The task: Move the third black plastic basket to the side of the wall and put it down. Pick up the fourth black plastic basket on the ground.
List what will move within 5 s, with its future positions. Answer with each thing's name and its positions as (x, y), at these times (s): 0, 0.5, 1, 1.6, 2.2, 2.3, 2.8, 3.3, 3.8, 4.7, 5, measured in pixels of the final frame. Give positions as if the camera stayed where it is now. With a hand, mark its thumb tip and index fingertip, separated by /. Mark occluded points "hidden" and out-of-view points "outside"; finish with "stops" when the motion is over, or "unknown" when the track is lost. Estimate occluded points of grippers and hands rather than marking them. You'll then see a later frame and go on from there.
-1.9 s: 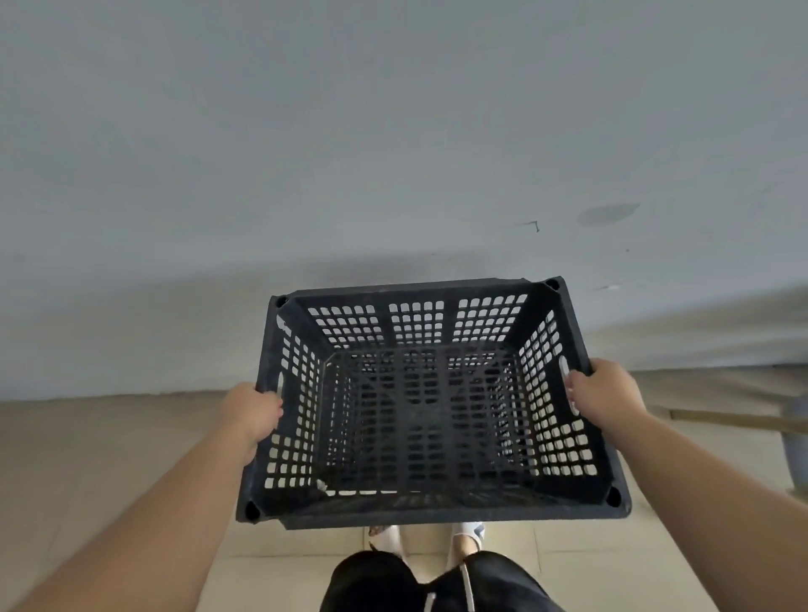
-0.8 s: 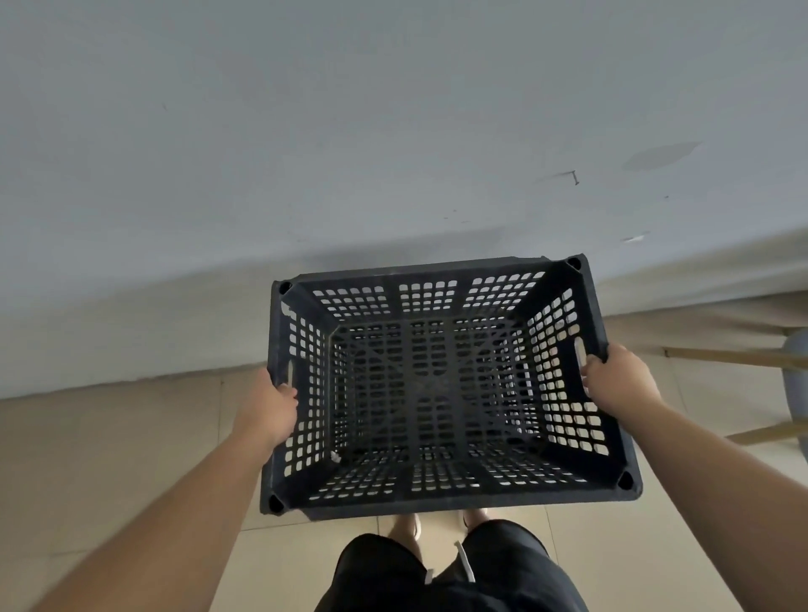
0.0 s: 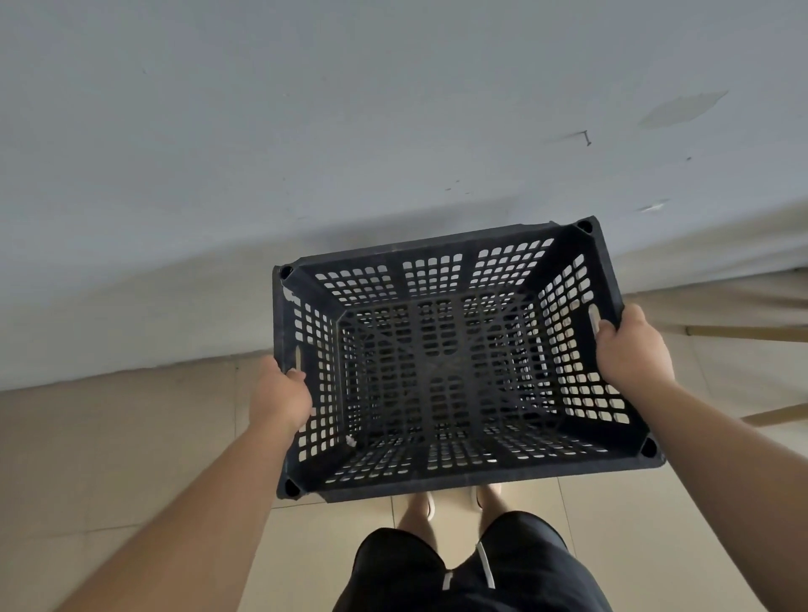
black plastic basket: (449, 362) (454, 364) (468, 398) (468, 398) (468, 398) (468, 398) hidden hidden hidden hidden hidden
left hand: (291, 368)/(290, 367) (295, 377)/(282, 370) (373, 322)/(359, 263) (688, 473)/(710, 373) outside unknown
right hand: (608, 319)/(613, 330) (610, 319)/(616, 325) (683, 305)/(720, 253) outside unknown

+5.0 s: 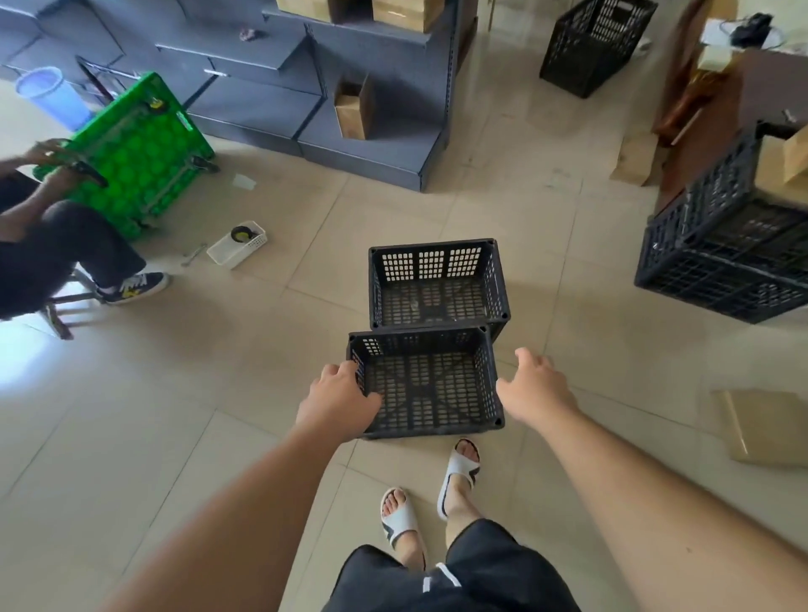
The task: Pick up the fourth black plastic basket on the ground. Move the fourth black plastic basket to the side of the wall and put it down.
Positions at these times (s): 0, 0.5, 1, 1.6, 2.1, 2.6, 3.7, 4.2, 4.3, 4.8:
black plastic basket: (424, 382) (424, 382) (424, 382) (424, 384) (424, 384) (405, 348) (226, 411) outside outside outside
left hand: (374, 391)/(356, 365) (382, 358)/(368, 350) (372, 376)/(359, 370) (354, 381)/(355, 383) (343, 371)/(343, 377) (289, 327)/(294, 338) outside outside unknown
right hand: (502, 373)/(519, 348) (488, 350)/(500, 340) (476, 368)/(488, 366) (487, 365)/(492, 368) (496, 360)/(502, 363) (502, 304)/(511, 307) (281, 226)/(291, 220) outside outside outside

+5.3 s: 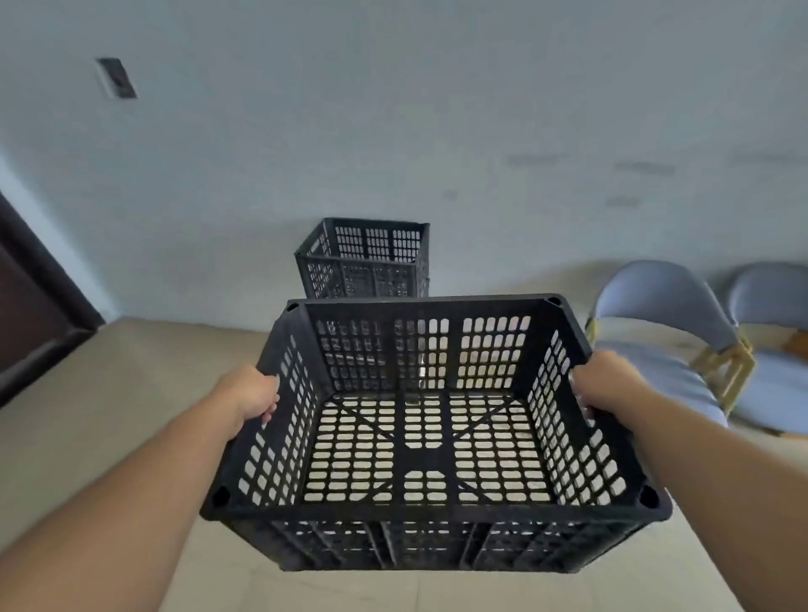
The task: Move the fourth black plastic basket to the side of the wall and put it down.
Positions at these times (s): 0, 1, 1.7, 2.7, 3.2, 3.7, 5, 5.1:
black plastic basket: (432, 427) (321, 224) (322, 169) (350, 170) stops
left hand: (267, 386)/(273, 403) (231, 216)/(236, 222) (265, 163)/(268, 166) (298, 166)/(301, 170) (300, 164)/(302, 167) (301, 166)/(302, 170) stops
right hand: (579, 381)/(576, 393) (423, 204)/(419, 206) (407, 163)/(403, 165) (417, 171)/(413, 177) stops

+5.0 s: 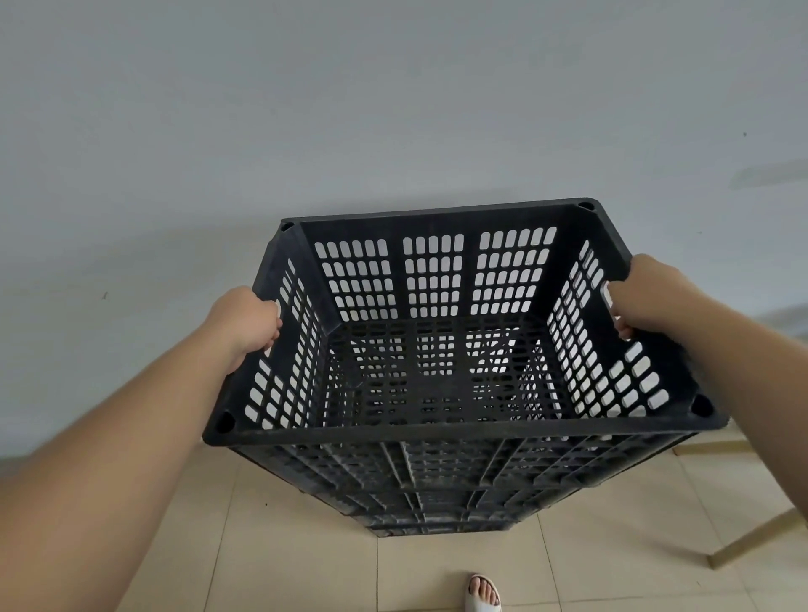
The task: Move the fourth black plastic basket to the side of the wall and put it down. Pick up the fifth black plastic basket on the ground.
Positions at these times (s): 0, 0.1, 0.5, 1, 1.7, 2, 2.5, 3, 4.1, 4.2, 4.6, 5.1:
black plastic basket: (452, 343) (452, 344) (453, 346) (450, 354) (436, 385) (436, 385) hidden hidden hidden hidden hidden hidden
left hand: (264, 307)/(274, 320) (264, 308)/(276, 324) (263, 307)/(271, 322) (266, 306)/(261, 315) (481, 334)/(486, 284) outside unknown
right hand: (621, 296)/(619, 304) (621, 294)/(622, 297) (625, 296)/(621, 310) (624, 293)/(638, 275) (731, 402)/(778, 332) outside unknown

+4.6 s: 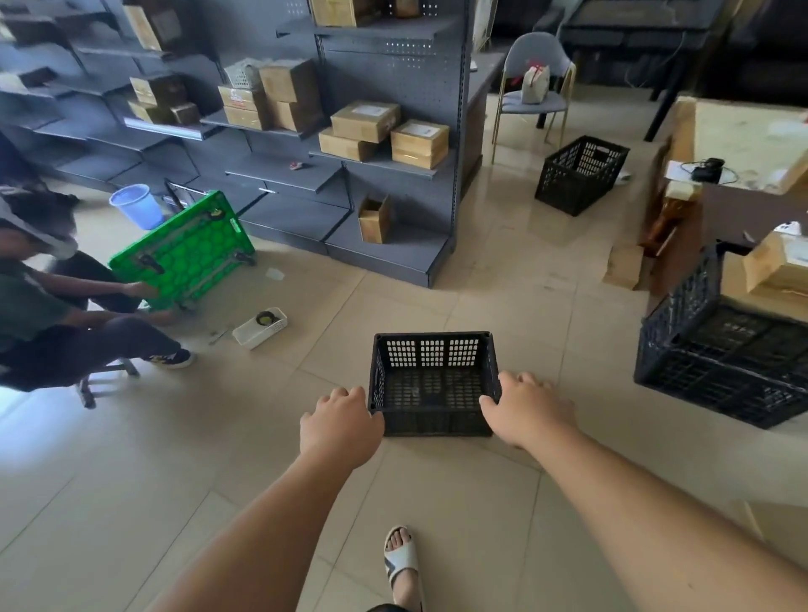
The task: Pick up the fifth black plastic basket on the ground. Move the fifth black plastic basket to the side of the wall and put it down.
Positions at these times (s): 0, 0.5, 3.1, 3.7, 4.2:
black plastic basket: (433, 384) (433, 384) (432, 371) (417, 306) (388, 242)
left hand: (378, 409)/(363, 397) (395, 310)/(386, 308) (370, 355)/(373, 357) (336, 283)/(339, 284) (281, 222)/(288, 232)
right hand: (485, 392)/(502, 384) (477, 303)/(492, 305) (492, 350)/(497, 352) (486, 263)/(492, 266) (466, 178)/(472, 181)

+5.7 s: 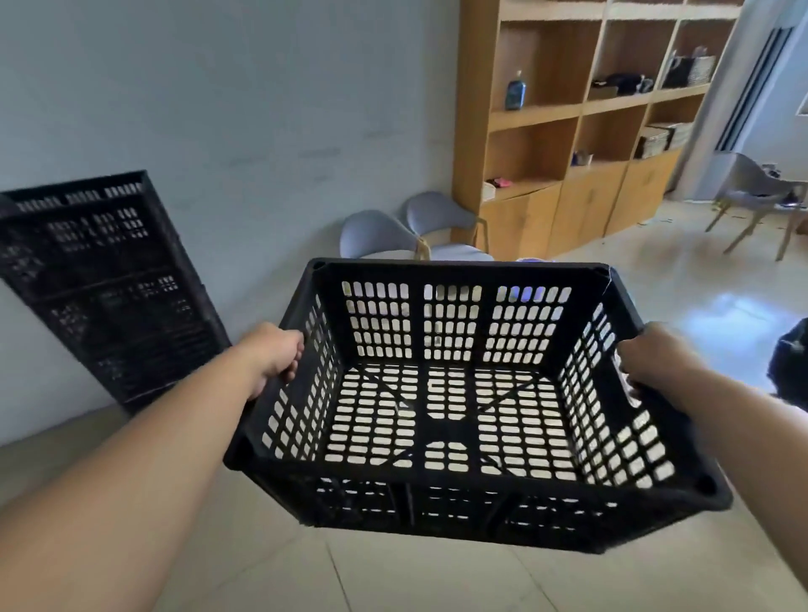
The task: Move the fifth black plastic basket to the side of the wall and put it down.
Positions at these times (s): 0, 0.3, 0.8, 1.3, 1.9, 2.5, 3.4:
black plastic basket: (461, 401) (364, 366) (240, 306) (109, 282) (35, 208) (2, 132) (8, 131)
left hand: (297, 344)/(301, 353) (189, 343)/(198, 355) (17, 332)/(33, 334) outside outside outside outside
right hand: (632, 361)/(630, 370) (489, 299)/(486, 306) (339, 229)/(339, 236) (219, 208)/(198, 211) (147, 141)/(138, 147) (96, 64)/(89, 70) (78, 63)/(85, 77)

